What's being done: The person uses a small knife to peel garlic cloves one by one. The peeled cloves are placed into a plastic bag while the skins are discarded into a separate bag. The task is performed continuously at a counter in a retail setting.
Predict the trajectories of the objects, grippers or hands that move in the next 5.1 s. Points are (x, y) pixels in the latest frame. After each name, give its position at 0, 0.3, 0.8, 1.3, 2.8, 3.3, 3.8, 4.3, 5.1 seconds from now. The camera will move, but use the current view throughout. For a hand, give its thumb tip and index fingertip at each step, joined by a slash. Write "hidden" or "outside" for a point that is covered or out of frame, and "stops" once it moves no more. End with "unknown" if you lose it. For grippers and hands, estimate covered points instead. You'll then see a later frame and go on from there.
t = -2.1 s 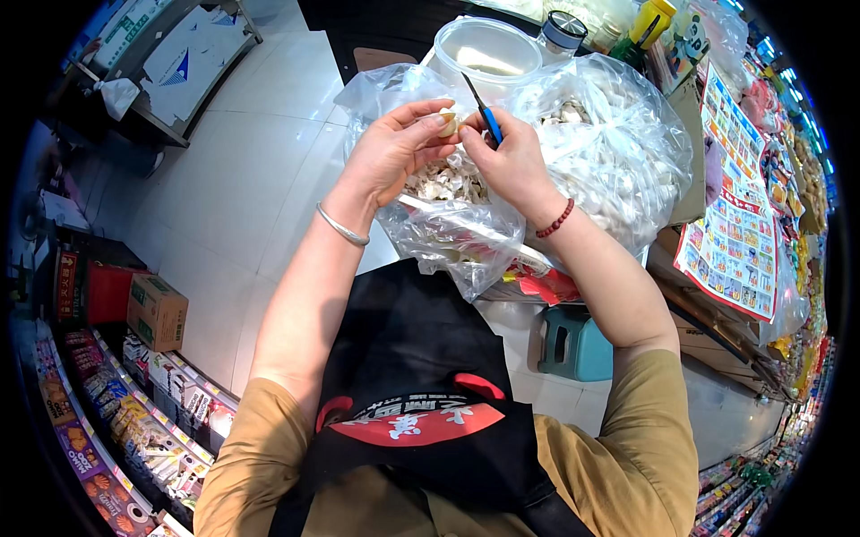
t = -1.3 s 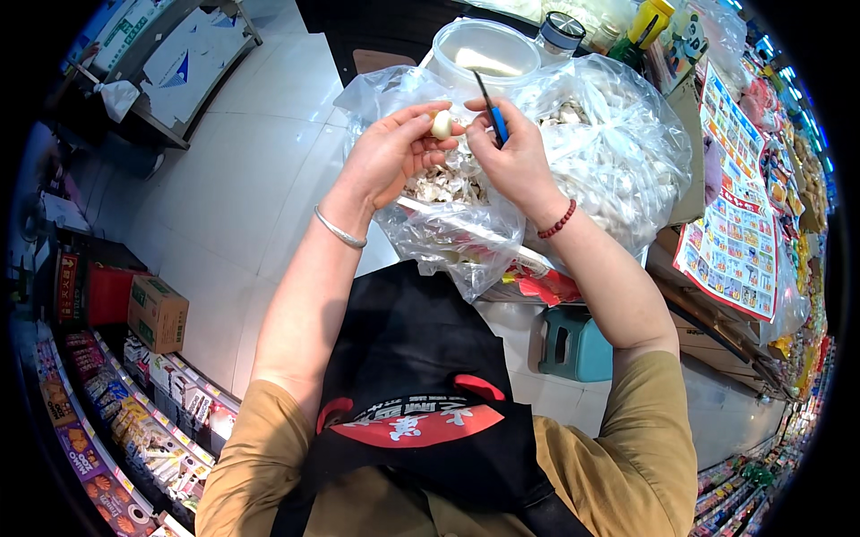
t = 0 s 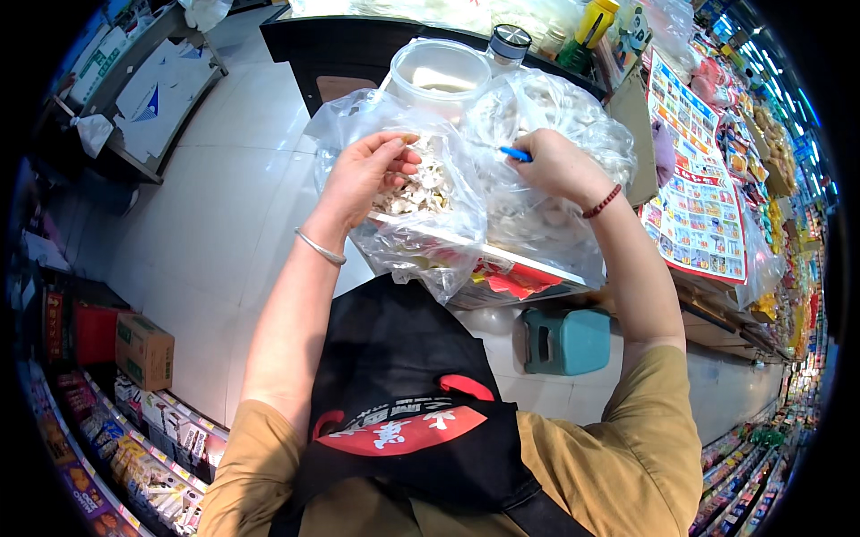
blue utility knife: (513, 153) (515, 123) (480, 124) (492, 126) (518, 104) (414, 123) (443, 124) (443, 123) (422, 137)
slender garlic clove: hidden hidden hidden hidden hidden (395, 143) (405, 138) (418, 121) (404, 145)
left hand: (399, 139)/(415, 141) (400, 140)/(416, 141) (400, 140)/(416, 141) (401, 140)/(418, 141) (403, 140)/(419, 142) (384, 130)/(413, 137) (393, 137)/(407, 145) stops
right hand: (513, 164)/(518, 162) (512, 136)/(515, 134) (497, 139)/(503, 135) (500, 139)/(509, 135) (517, 119)/(526, 126) (399, 148)/(391, 153) (418, 140)/(400, 133) (413, 138)/(403, 143) (410, 148)/(415, 160)

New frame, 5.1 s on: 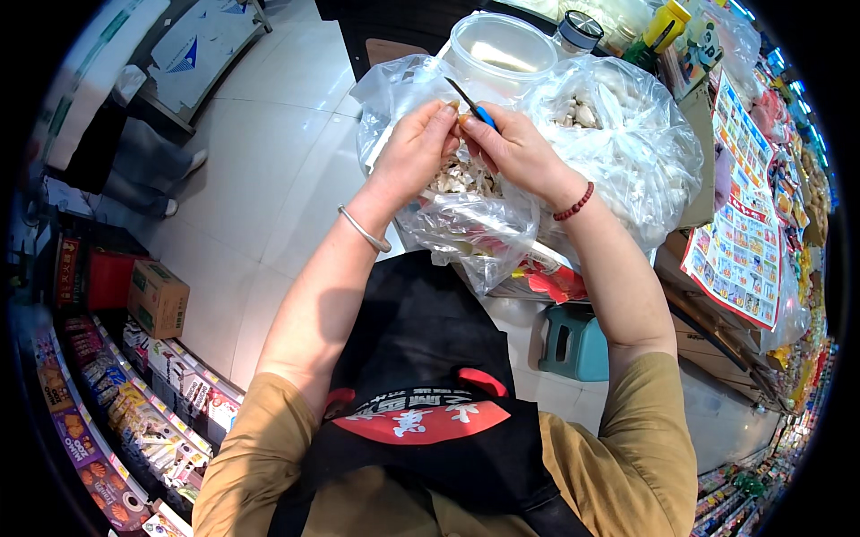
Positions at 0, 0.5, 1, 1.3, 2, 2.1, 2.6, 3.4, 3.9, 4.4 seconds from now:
blue utility knife: (480, 113) (478, 99) (500, 93) (499, 97) (494, 107) (492, 108) (495, 112) (499, 105) (488, 118) (493, 112)
slender garlic clove: (458, 118) (449, 113) (471, 101) (474, 104) (466, 114) (465, 115) (463, 116) (470, 107) (465, 118) (463, 113)
left hand: (451, 107)/(462, 128) (437, 99)/(447, 126) (453, 108)/(467, 110) (445, 106)/(465, 110) (448, 116)/(464, 124) (447, 117)/(462, 125) (453, 120)/(457, 122) (458, 118)/(464, 113) (455, 122)/(456, 122) (451, 117)/(452, 119)
right hand: (465, 122)/(468, 136) (462, 105)/(453, 129) (483, 100)/(473, 109) (481, 106)/(479, 119) (480, 122)/(476, 122) (477, 121)/(474, 122) (471, 120)/(464, 104) (477, 112)/(464, 98) (474, 125)/(466, 111) (471, 114)/(467, 99)

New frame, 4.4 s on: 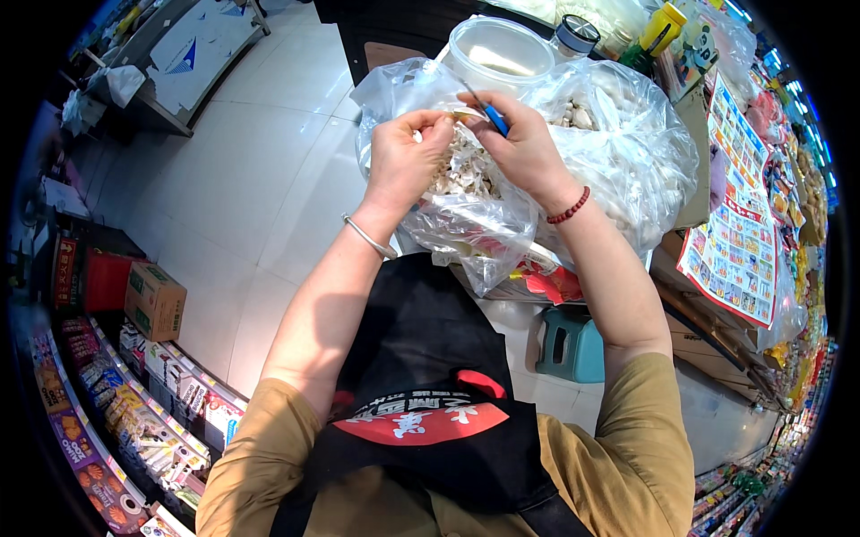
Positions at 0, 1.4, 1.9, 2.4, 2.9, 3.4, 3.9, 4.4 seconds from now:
blue utility knife: (492, 115) (498, 120) (508, 114) (484, 131) (484, 136) (480, 129) (524, 93) (490, 116)
slender garlic clove: (462, 117) (463, 128) (469, 111) (457, 122) (457, 128) (451, 122) (488, 87) (458, 121)
left hand: (451, 121)/(451, 122) (456, 133)/(460, 138) (454, 129)/(455, 137) (447, 127)/(455, 131) (447, 126)/(455, 137) (441, 120)/(450, 129) (449, 128)/(447, 133) (447, 122)/(454, 126)
right hand: (470, 117)/(466, 102) (476, 138)/(463, 131) (476, 125)/(473, 107) (478, 138)/(460, 117) (480, 144)/(459, 124) (468, 138)/(454, 120) (490, 94)/(475, 85) (468, 128)/(455, 117)

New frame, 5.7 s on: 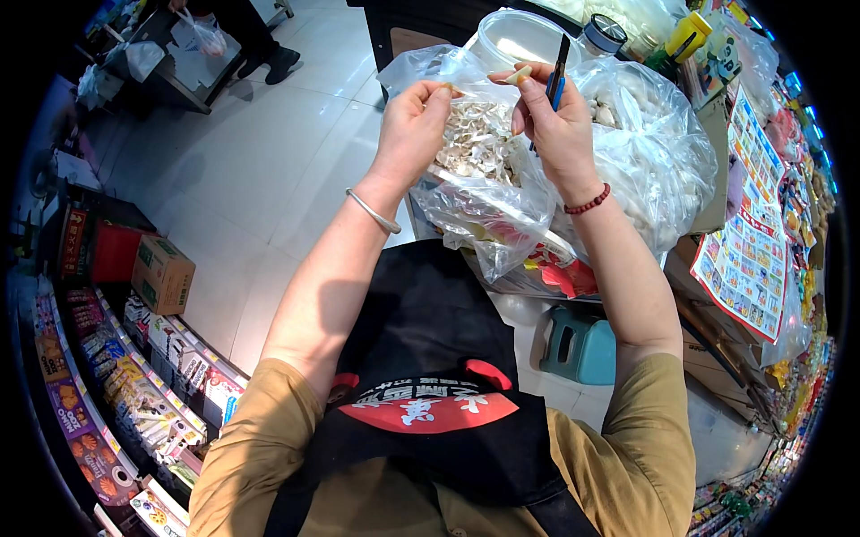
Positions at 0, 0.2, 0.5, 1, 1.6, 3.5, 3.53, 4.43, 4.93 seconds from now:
blue utility knife: (556, 86) (540, 86) (513, 98) (511, 104) (536, 91) (539, 92) (539, 92) (498, 98) (516, 89)
slender garlic clove: (519, 75) (504, 85) (482, 100) (479, 106) (499, 92) (503, 88) (503, 90) (471, 110) (475, 95)
left hand: (449, 88)/(459, 96) (463, 98)/(472, 103) (469, 107)/(477, 104) (467, 108)/(473, 114) (457, 92)/(468, 111) (473, 100)/(475, 128) (478, 103)/(477, 131) (438, 68)/(479, 90) (472, 105)/(479, 87)
right hand: (526, 77)/(514, 69) (504, 89)/(504, 87) (480, 109)/(481, 104) (477, 119)/(483, 109) (500, 95)/(487, 85) (518, 90)/(497, 86) (521, 88)/(502, 83) (468, 114)/(470, 108) (487, 97)/(480, 98)

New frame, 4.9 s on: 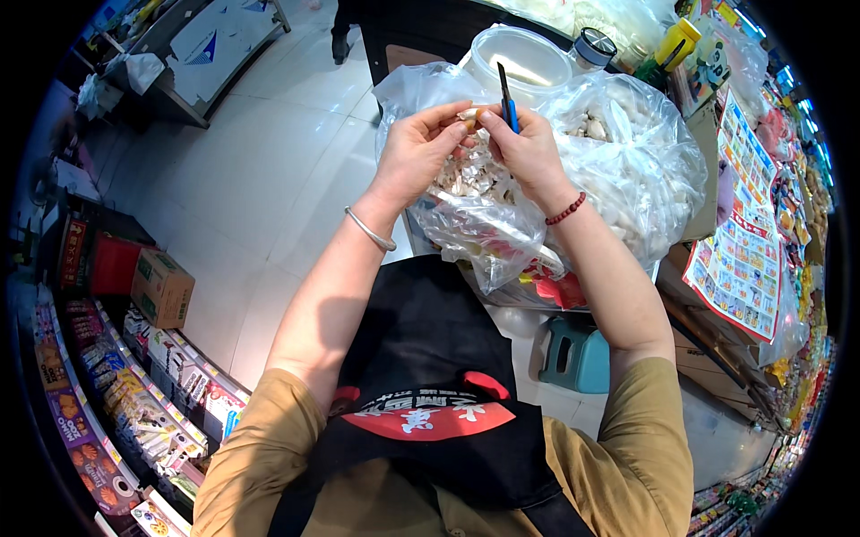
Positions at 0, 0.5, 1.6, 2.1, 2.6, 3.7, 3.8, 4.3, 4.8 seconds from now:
blue utility knife: (508, 107) (511, 117) (514, 118) (491, 131) (513, 119) (512, 126) (519, 118) (498, 133) (490, 133)
slender garlic clove: (469, 114) (473, 114) (473, 127) (472, 131) (488, 116) (489, 113) (491, 108) (473, 128) (470, 129)
left hand: (465, 124)/(472, 106) (464, 127)/(472, 106) (466, 136)/(472, 137) (461, 132)/(462, 135) (459, 125)/(465, 125) (459, 135)/(460, 136) (462, 133)/(462, 135) (459, 132)/(469, 131) (458, 133)/(462, 137)
right hand: (481, 116)/(473, 117) (483, 114)/(476, 118) (479, 122)/(483, 130) (480, 137)/(475, 114) (490, 124)/(484, 104) (487, 128)/(484, 111) (492, 121)/(485, 109) (484, 141)/(470, 118) (473, 140)/(467, 122)

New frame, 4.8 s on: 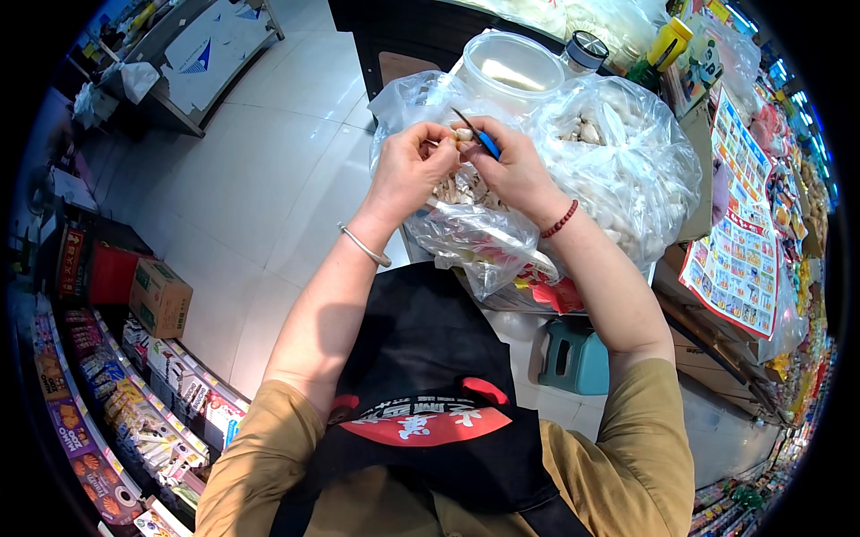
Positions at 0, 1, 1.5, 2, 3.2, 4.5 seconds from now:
blue utility knife: (484, 140) (478, 141) (518, 112) (485, 133) (487, 131) (492, 134)
slender garlic clove: (464, 136) (460, 134) (489, 107) (464, 132) (465, 130) (471, 132)
right hand: (466, 147)/(461, 129) (471, 153)/(459, 124) (486, 116)/(474, 106) (465, 142)/(455, 125) (466, 137)/(460, 125) (469, 141)/(468, 126)

